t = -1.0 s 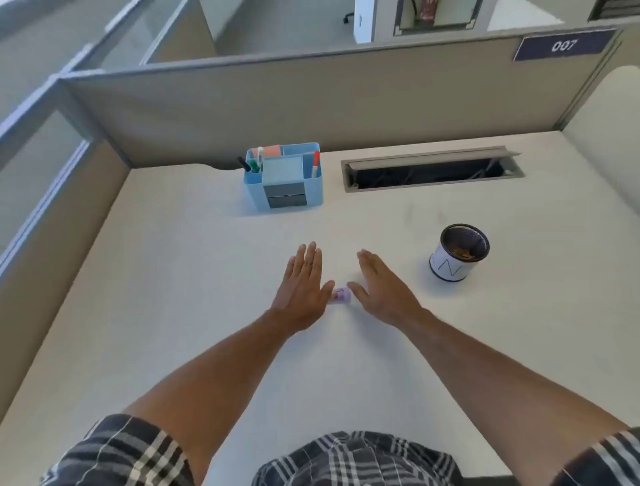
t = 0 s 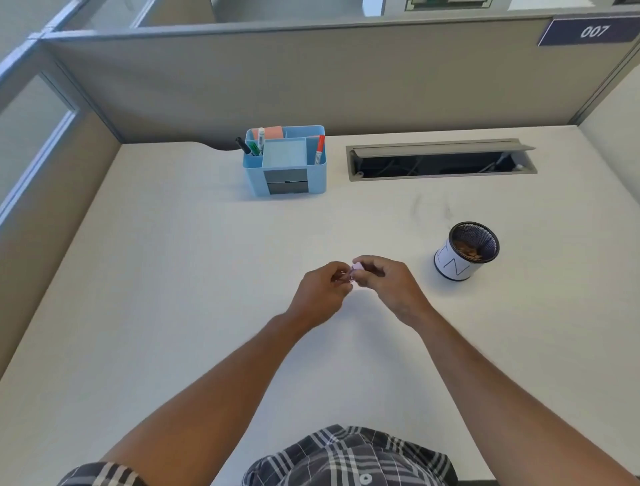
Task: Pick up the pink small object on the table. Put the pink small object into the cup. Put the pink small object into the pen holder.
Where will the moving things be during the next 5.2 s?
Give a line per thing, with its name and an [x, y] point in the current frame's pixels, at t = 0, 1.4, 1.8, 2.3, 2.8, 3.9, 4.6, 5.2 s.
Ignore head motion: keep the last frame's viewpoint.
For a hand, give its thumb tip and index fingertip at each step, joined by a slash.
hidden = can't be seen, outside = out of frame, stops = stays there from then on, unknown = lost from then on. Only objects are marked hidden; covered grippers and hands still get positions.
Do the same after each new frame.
small translucent pink container: [348, 273] [356, 260] [371, 260] [443, 234] [470, 227] stops
small pink cap: [357, 267] [361, 257] [400, 249] [487, 236] [507, 234] [502, 230] [495, 224] [491, 223]
left hand: [349, 283]/[350, 277] [359, 256]/[360, 277] [374, 264]/[383, 254] [446, 237]/[436, 233] [477, 229]/[473, 221] [449, 225]/[448, 218] stops
right hand: [355, 272]/[351, 265] [359, 262]/[354, 257] [403, 252]/[398, 242] [486, 238]/[481, 231] [505, 237]/[502, 230] [503, 231]/[501, 223] [498, 228]/[495, 218] [493, 226]/[487, 217]

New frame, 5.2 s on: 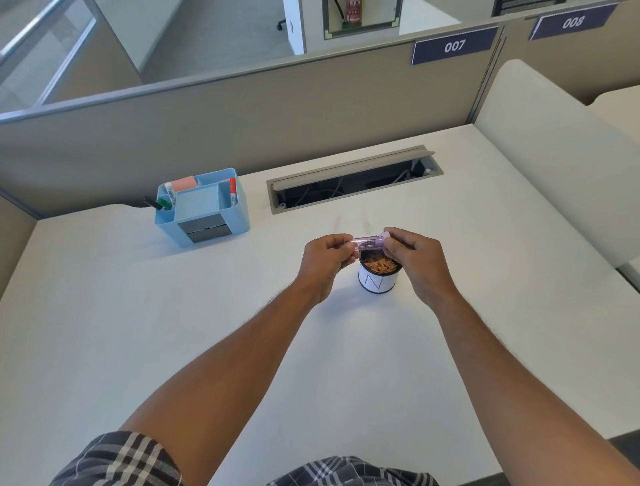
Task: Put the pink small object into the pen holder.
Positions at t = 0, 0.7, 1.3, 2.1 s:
small translucent pink container: [367, 243] [365, 240] [320, 251] [200, 213]
small pink cap: [385, 238] [381, 237] [334, 248] [214, 213]
left hand: [350, 248]/[350, 243] [351, 246]/[351, 241] [310, 257]/[310, 244] [183, 218]/[184, 201]
right hand: [387, 240]/[383, 231] [384, 243]/[381, 230] [335, 257]/[332, 242] [209, 211]/[215, 208]

